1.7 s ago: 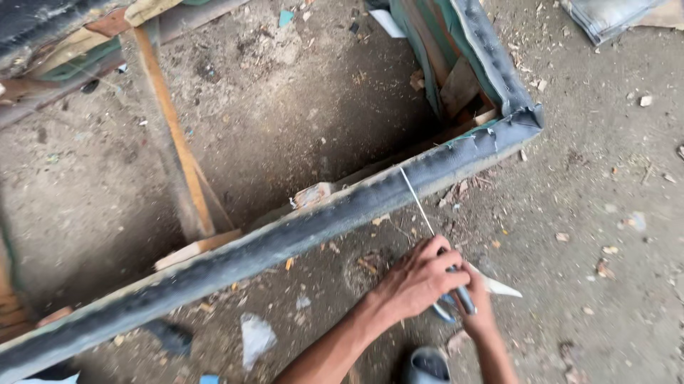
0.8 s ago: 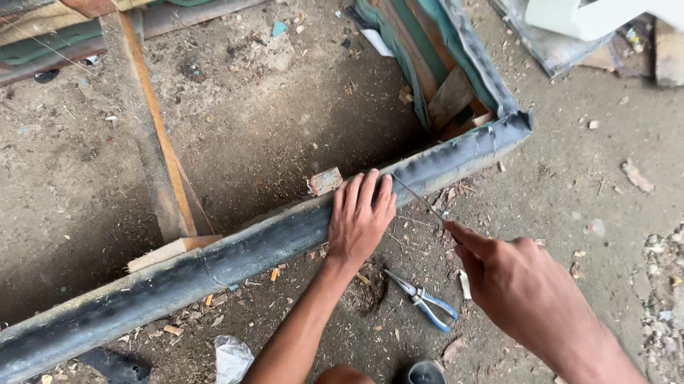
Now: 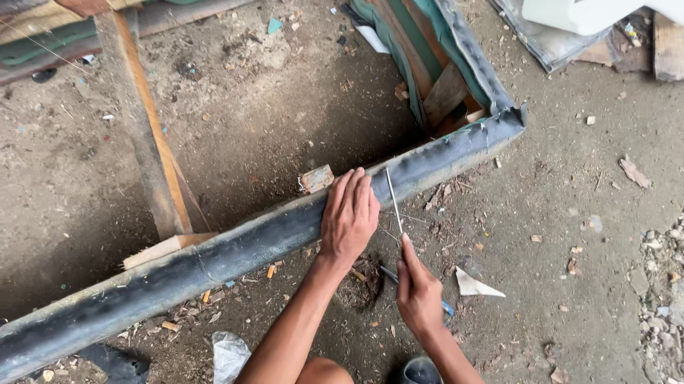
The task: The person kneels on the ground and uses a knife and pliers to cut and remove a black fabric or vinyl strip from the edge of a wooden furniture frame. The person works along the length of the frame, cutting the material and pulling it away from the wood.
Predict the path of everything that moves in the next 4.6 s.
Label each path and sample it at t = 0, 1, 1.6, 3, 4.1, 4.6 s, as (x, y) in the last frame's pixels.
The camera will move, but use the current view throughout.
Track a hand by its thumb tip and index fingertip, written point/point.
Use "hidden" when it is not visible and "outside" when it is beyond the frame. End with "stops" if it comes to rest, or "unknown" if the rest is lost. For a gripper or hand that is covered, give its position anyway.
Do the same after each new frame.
black-handled screwdriver: (401, 228) (413, 223) (438, 228) (450, 226) (456, 189) (439, 201)
left hand: (371, 187)/(364, 172) (375, 188)/(370, 176) (373, 190)/(370, 171) (374, 188)/(379, 169) (384, 189)/(389, 169) (382, 191)/(389, 170)
right hand: (403, 262)/(407, 233) (423, 258)/(419, 232) (446, 266)/(444, 238) (455, 265)/(453, 239) (479, 216)/(465, 196) (452, 231)/(460, 215)

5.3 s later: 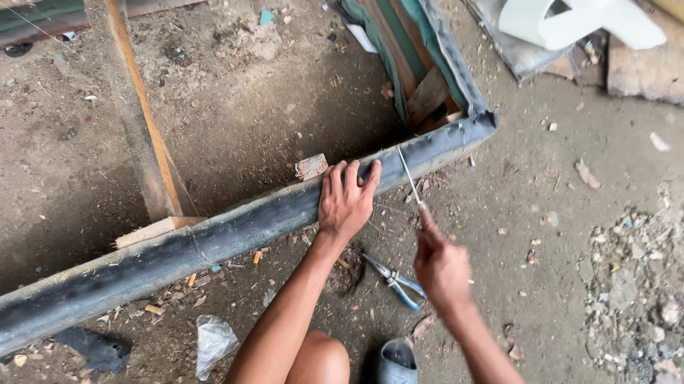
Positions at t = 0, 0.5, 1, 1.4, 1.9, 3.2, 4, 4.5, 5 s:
black-handled screwdriver: (418, 199) (435, 200) (442, 179) (441, 168) (418, 205) (450, 166) (435, 212) (395, 228) (397, 221)
left hand: (364, 178)/(376, 159) (364, 181)/(374, 163) (369, 182)/(376, 163) (368, 193)/(376, 173) (365, 186)/(370, 167) (370, 184)/(371, 169) (369, 184)/(367, 171) (311, 202)/(305, 192) (309, 193)/(300, 200)
right hand: (427, 232)/(424, 207) (439, 231)/(438, 207) (460, 197)/(450, 186) (473, 179)/(466, 183) (416, 236)/(422, 209) (474, 178)/(474, 188) (430, 248)/(437, 220) (410, 260)/(401, 231) (415, 243)/(402, 226)

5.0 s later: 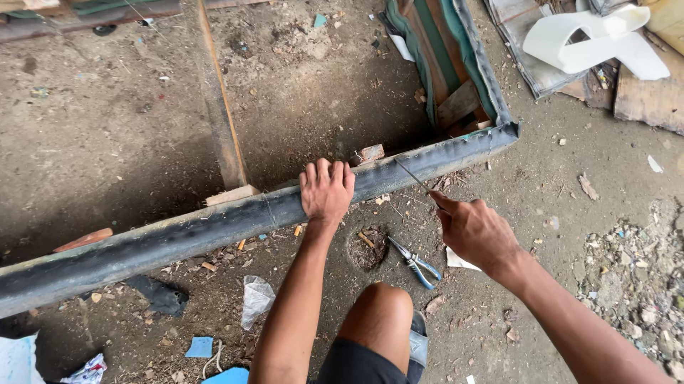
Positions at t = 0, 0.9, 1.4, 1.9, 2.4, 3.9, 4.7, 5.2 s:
black-handled screwdriver: (426, 190) (415, 206) (425, 196) (420, 185) (408, 213) (412, 171) (410, 194) (407, 200)
right hand: (441, 208)/(430, 196) (418, 230)/(417, 210) (443, 223)/(431, 202) (442, 203)/(432, 190) (416, 238)/(415, 217) (422, 180)/(404, 169) (427, 217)/(415, 198) (423, 224)/(410, 203)

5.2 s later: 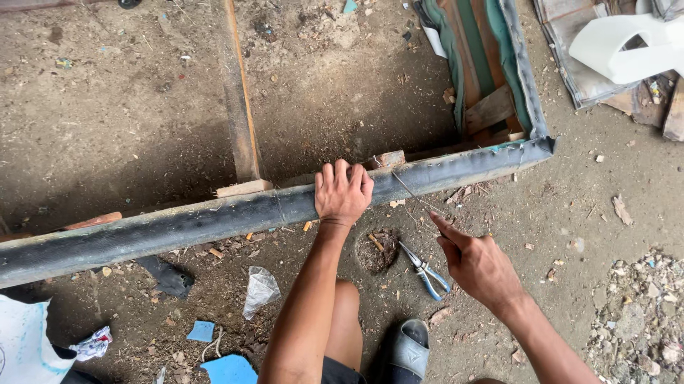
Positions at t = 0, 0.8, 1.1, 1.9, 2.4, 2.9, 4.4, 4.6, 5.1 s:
black-handled screwdriver: (427, 210) (421, 213) (426, 205) (404, 216) (414, 221) (414, 207) (404, 217) (416, 216) (402, 204)
right hand: (442, 238)/(431, 214) (433, 240)/(426, 218) (444, 232)/(430, 210) (404, 243)/(409, 218) (420, 253)/(420, 228) (431, 232)/(423, 214) (409, 247)/(407, 223) (429, 246)/(421, 220) (424, 228)/(410, 205)

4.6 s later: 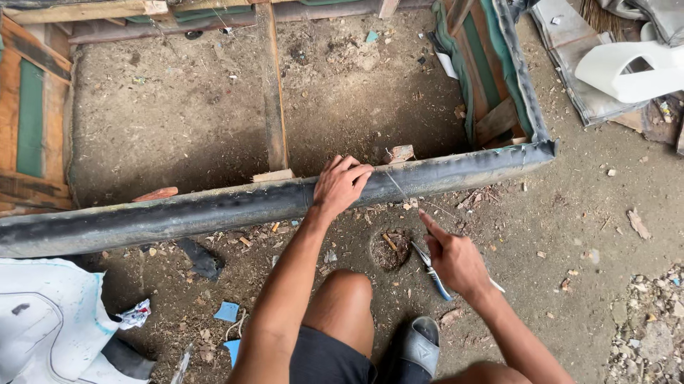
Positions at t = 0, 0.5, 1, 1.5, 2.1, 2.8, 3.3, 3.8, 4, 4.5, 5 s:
black-handled screwdriver: (417, 208) (402, 195) (402, 196) (394, 211) (404, 211) (392, 190) (389, 205) (375, 201) (377, 203) (422, 229) (392, 205)
left hand: (368, 175)/(369, 171) (366, 176)/(363, 173) (367, 178)/(366, 174) (365, 174)/(363, 171) (360, 168)/(362, 167) (356, 163)/(363, 161) (359, 163)/(364, 159) (360, 164)/(362, 158) (360, 165)/(363, 155) (351, 148)/(354, 139) (342, 171)/(339, 172)
right hand: (428, 235)/(422, 212) (422, 215)/(411, 196) (424, 217)/(416, 203) (395, 237)/(398, 211) (413, 241)/(409, 216) (412, 209)/(396, 191) (397, 233)/(395, 207) (379, 230)/(383, 203) (376, 230)/(382, 203) (425, 259)/(425, 233) (415, 225)/(397, 204)

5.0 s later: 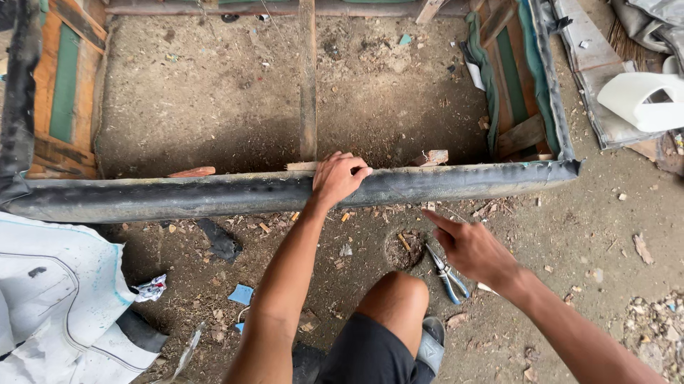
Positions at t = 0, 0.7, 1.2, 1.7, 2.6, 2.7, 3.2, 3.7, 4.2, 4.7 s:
black-handled screwdriver: (420, 209) (403, 200) (381, 224) (385, 220) (380, 210) (382, 210) (365, 216) (368, 220) (368, 210) (367, 202)
left hand: (369, 170)/(365, 171) (373, 176)/(368, 176) (370, 181)/(366, 181) (370, 178)/(366, 178) (367, 175)/(370, 175) (367, 176)/(370, 175) (364, 174)/(366, 175) (356, 170)/(358, 170) (349, 173)/(345, 172) (350, 171)/(346, 172)
right hand: (442, 231)/(425, 209) (418, 214)/(409, 207) (376, 252)/(387, 229) (386, 242)/(394, 221) (388, 229)/(384, 212) (389, 233)/(385, 211) (356, 243)/(370, 220) (369, 246)/(374, 220) (374, 229)/(372, 213) (375, 227)/(373, 206)

